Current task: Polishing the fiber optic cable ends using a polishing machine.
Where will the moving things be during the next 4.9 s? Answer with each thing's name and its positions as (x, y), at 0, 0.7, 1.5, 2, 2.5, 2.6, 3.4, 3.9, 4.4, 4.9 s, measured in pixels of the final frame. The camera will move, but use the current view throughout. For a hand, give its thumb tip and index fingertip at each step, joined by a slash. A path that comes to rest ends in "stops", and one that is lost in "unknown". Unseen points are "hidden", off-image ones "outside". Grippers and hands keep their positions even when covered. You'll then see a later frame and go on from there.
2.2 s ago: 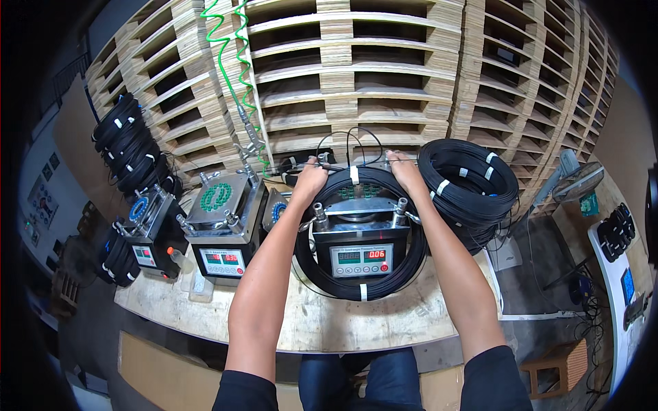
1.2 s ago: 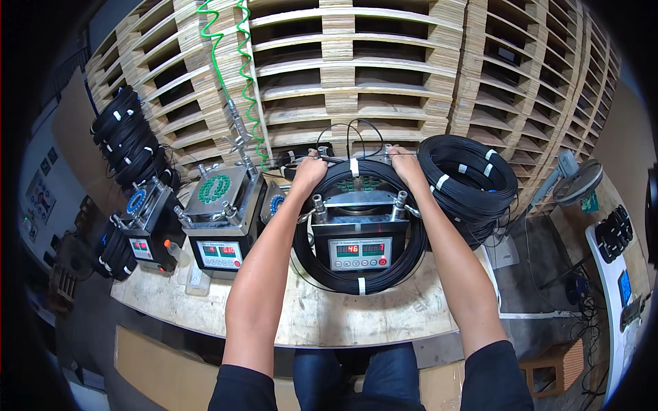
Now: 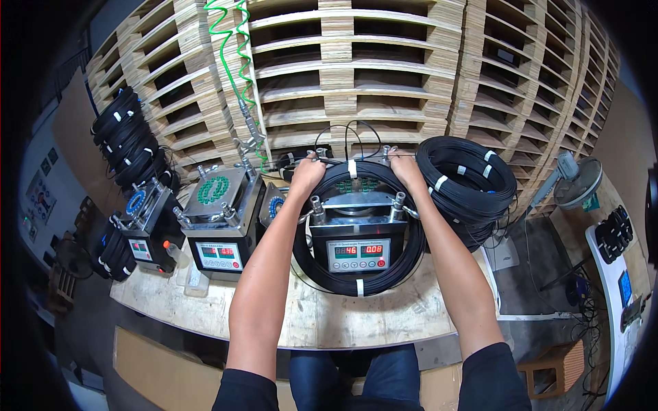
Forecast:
right hand: (386, 149)/(387, 154) (388, 148)/(388, 154) (388, 149)/(389, 156) (388, 150)/(389, 154) (386, 150)/(387, 153) (388, 150)/(390, 153) (389, 153)/(396, 147) (387, 152)/(397, 143) (389, 153)/(395, 147) (383, 154)/(390, 148)

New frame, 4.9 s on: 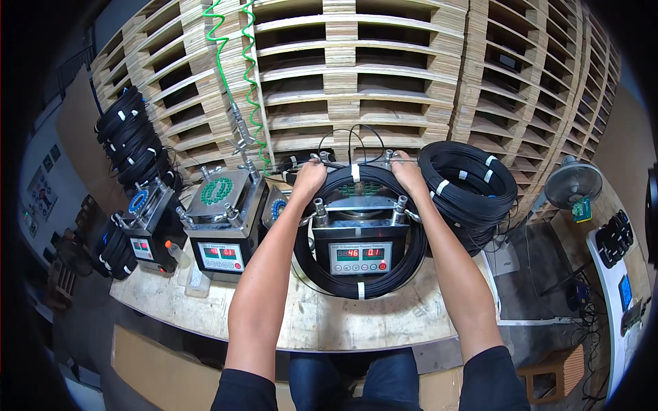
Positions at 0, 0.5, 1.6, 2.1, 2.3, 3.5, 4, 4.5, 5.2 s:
left hand: (322, 165)/(323, 163) (327, 163)/(327, 161) (331, 164)/(325, 158) (328, 166)/(322, 159) (332, 166)/(327, 160) (336, 156)/(325, 153) (332, 162)/(325, 157) (337, 159)/(320, 158) (341, 154)/(327, 157)
right hand: (392, 157)/(399, 151) (399, 160)/(402, 152) (399, 161)/(400, 151) (397, 161)/(400, 148) (401, 162)/(404, 150) (387, 156)/(393, 148) (390, 143)/(393, 144) stops

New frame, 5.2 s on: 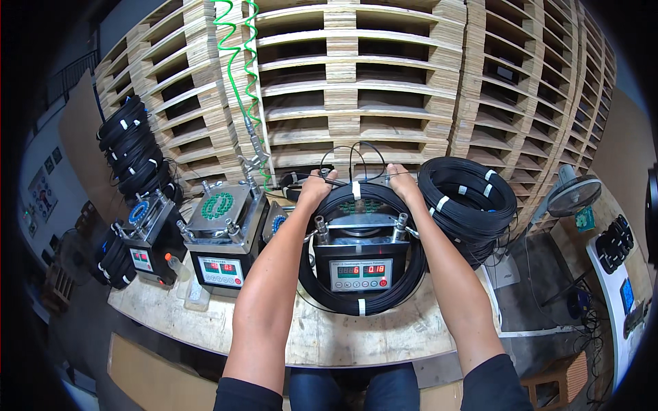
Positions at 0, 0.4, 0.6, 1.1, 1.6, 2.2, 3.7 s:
right hand: (389, 164)/(390, 168) (390, 165)/(393, 167) (389, 166)/(394, 172) (389, 166)/(393, 169) (390, 169)/(393, 173) (397, 170)/(401, 176) (394, 170)/(399, 171)

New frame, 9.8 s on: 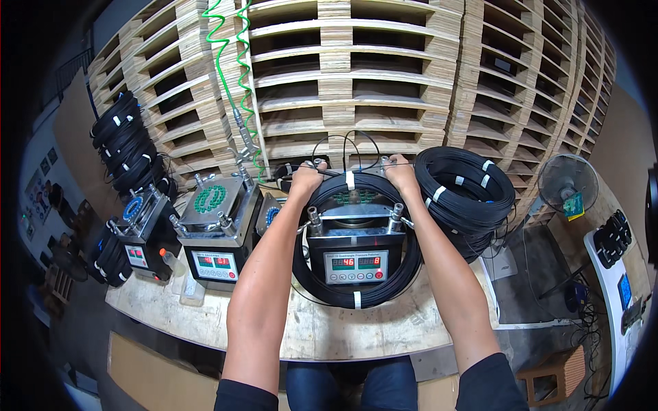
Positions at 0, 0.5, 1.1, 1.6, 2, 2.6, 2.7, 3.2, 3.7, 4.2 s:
metal clamp lever: (317, 163) (317, 163) (317, 163) (317, 163) (317, 163) (317, 163) (317, 163) (317, 163) (310, 163) (331, 158)
left hand: (325, 162)/(310, 170) (319, 160)/(307, 172) (318, 159)/(311, 173) (311, 167)/(306, 165) (310, 159)/(305, 160) (318, 160)/(310, 164) (313, 160)/(307, 166) (319, 163)/(308, 163) (311, 165)/(312, 168) (313, 166)/(314, 169)

